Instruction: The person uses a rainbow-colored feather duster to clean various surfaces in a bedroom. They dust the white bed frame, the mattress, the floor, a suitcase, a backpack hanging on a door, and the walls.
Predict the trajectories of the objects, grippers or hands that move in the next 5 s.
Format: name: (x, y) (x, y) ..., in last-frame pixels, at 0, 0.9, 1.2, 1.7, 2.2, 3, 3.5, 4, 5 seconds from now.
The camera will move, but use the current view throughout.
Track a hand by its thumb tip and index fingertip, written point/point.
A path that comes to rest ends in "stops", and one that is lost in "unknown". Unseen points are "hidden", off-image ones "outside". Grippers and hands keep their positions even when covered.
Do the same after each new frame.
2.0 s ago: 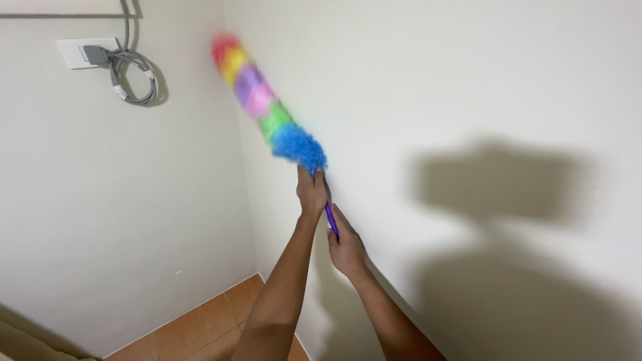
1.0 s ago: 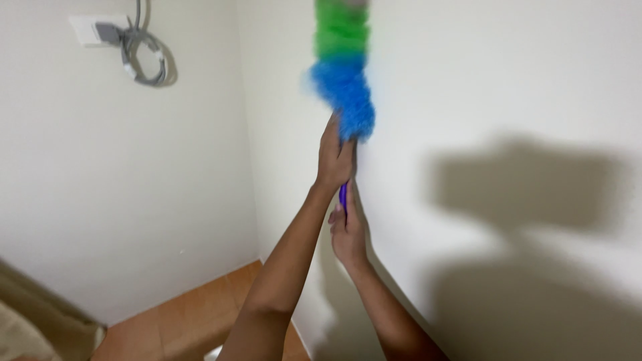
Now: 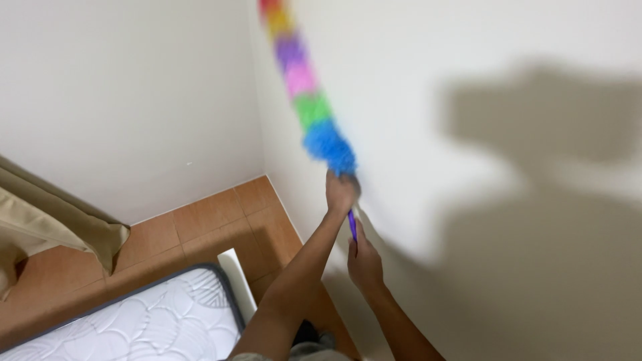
rainbow feather duster with purple handle: (316, 118) (365, 283) (422, 195) (375, 304) (510, 246) outside outside outside outside
left hand: (346, 171)/(349, 159) (368, 274)/(374, 280) (435, 249)/(416, 227) (431, 313)/(416, 288) (427, 310)/(404, 284) outside outside outside outside
right hand: (353, 240)/(362, 217) (391, 322)/(390, 335) (459, 315)/(463, 296) (405, 329)/(401, 318) (501, 358)/(523, 342) outside outside outside outside

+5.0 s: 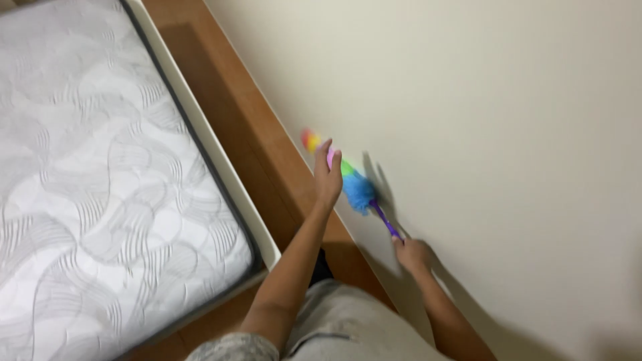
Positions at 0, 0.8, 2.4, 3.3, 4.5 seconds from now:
rainbow feather duster with purple handle: (351, 179) (397, 255) (527, 284) (336, 234) (349, 127)
left hand: (338, 151)/(330, 139) (381, 260)/(373, 241) (498, 249)/(498, 249) (346, 248)/(353, 250) (355, 151)/(371, 159)
right hand: (394, 233)/(401, 243) (451, 306)/(461, 315) outside (337, 309)/(345, 287) (378, 269)/(369, 260)

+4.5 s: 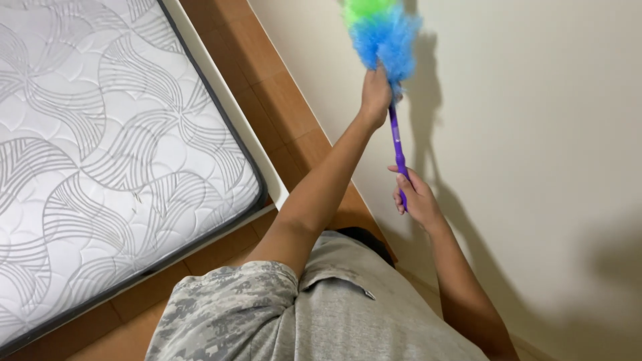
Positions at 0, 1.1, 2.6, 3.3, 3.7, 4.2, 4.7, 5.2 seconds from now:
rainbow feather duster with purple handle: (379, 30) (319, 56) outside outside outside outside outside outside
left hand: (381, 60)/(395, 71) (311, 57)/(309, 57) outside outside outside outside outside outside
right hand: (399, 176)/(389, 171) (350, 85)/(352, 93) outside outside outside outside outside outside

